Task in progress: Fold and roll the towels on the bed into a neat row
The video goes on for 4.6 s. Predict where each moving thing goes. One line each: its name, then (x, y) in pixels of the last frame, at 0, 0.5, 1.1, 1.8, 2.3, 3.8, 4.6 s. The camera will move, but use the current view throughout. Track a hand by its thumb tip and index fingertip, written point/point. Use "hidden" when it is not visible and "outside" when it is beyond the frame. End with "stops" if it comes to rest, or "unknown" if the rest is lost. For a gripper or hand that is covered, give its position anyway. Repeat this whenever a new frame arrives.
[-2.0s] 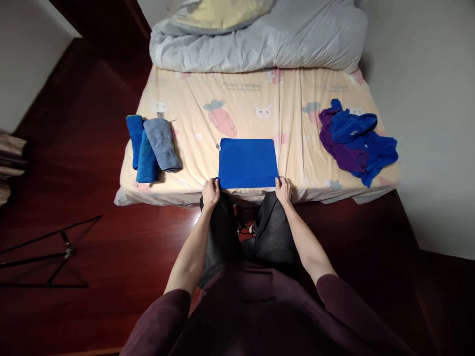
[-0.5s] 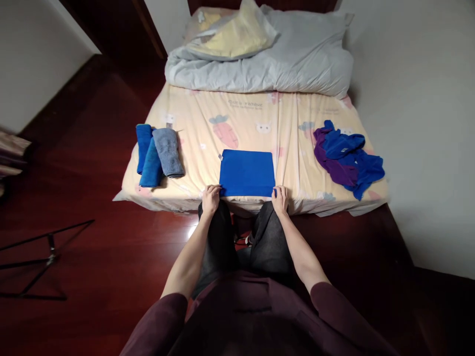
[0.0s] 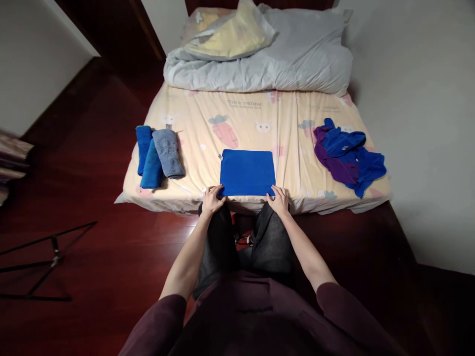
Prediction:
left hand: (226, 196)/(225, 186) (219, 194)/(224, 186) (219, 193)/(227, 187) (219, 187)/(221, 185) (219, 187)/(220, 185) (220, 186)/(220, 184) (227, 195)/(228, 182)
right hand: (269, 194)/(270, 187) (275, 193)/(269, 187) (274, 192)/(267, 187) (274, 188)/(271, 185) (274, 187)/(272, 185) (277, 185)/(275, 184) (268, 194)/(266, 184)

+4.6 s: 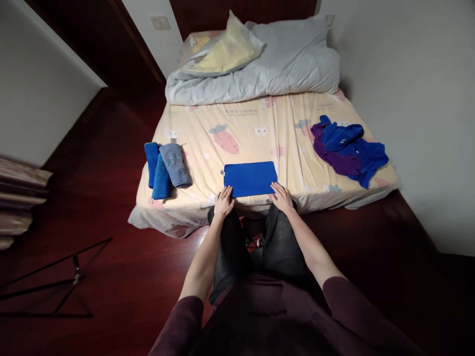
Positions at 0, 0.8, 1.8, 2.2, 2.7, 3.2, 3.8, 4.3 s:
left hand: (233, 199)/(233, 186) (224, 199)/(230, 188) (222, 190)/(220, 186) (222, 190)/(221, 188) (223, 190)/(222, 188) (220, 193)/(221, 189) (235, 197)/(231, 184) (225, 199)/(230, 185)
right hand: (273, 194)/(269, 185) (278, 191)/(271, 184) (278, 186)/(276, 182) (277, 186)/(275, 184) (277, 186)/(276, 186) (277, 186)/(276, 185) (269, 192)/(267, 186) (275, 192)/(269, 183)

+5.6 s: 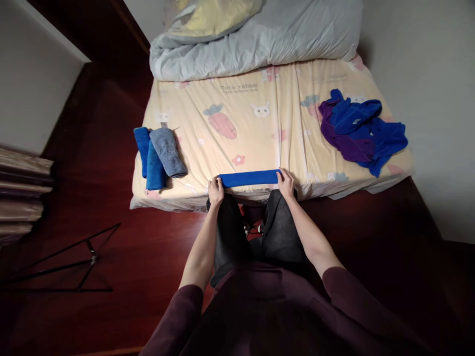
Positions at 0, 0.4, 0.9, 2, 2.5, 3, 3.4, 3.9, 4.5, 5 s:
blue towel: (250, 178) (250, 178) (249, 178) (250, 176) (252, 173) (259, 161) (217, 164) (162, 156) stops
left hand: (219, 178)/(221, 176) (219, 178)/(221, 176) (220, 178)/(220, 178) (232, 175)/(232, 177) (231, 161)/(226, 161) (257, 165)/(250, 151) (231, 194)/(215, 181) (176, 182)/(164, 177) (176, 177)/(164, 173) (176, 177)/(161, 172)
right hand: (278, 172)/(277, 168) (278, 173)/(277, 169) (278, 172)/(278, 171) (280, 172)/(277, 171) (280, 175)/(282, 168) (253, 164)/(256, 149) (179, 168)/(198, 159) (104, 164)/(126, 150) (117, 164)/(132, 149) (120, 164)/(134, 147)

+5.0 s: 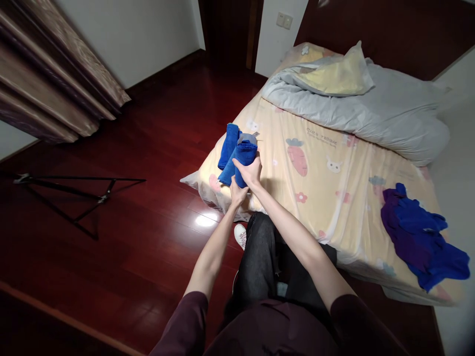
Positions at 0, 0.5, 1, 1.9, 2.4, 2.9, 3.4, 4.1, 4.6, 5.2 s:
blue towel: (419, 217) (419, 217) (419, 217) (411, 216) outside (449, 267) (355, 287) (318, 287) (312, 324) (293, 302)
left hand: (249, 185)/(240, 174) (254, 210)/(247, 194) (278, 254)/(269, 235) (288, 246)/(274, 230) (283, 248)/(269, 232) (375, 327)/(369, 295) outside/(387, 355) (287, 327)/(296, 309) outside/(303, 353) (232, 333)/(283, 304)
right hand: (233, 158)/(248, 150) (261, 223)/(271, 211) (346, 266)/(344, 260) (413, 233)/(416, 229) outside outside outside/(392, 346) (312, 314)/(308, 310) outside outside

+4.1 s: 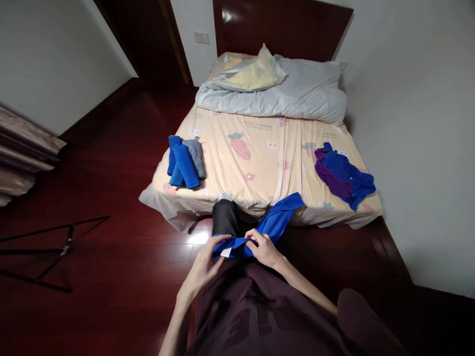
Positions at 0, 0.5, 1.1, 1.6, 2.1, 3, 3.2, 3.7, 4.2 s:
blue towel: (263, 231) (259, 254) (242, 244) (252, 240) (259, 197) (264, 212) (267, 205) (266, 140) (260, 164)
left hand: (222, 252)/(229, 240) (224, 268)/(229, 259) (156, 251)/(181, 220) (154, 212)/(161, 211) (171, 161)/(176, 162) (179, 178)/(179, 179) (193, 167)/(191, 168) (189, 115)/(194, 116) (206, 172)/(210, 173)
right hand: (245, 241)/(243, 241) (265, 276)/(268, 269) (311, 273)/(315, 276) (338, 251)/(337, 255) (347, 194)/(345, 195) (363, 199)/(359, 199) (354, 184)/(350, 183) (340, 142)/(338, 140) (312, 180)/(309, 179)

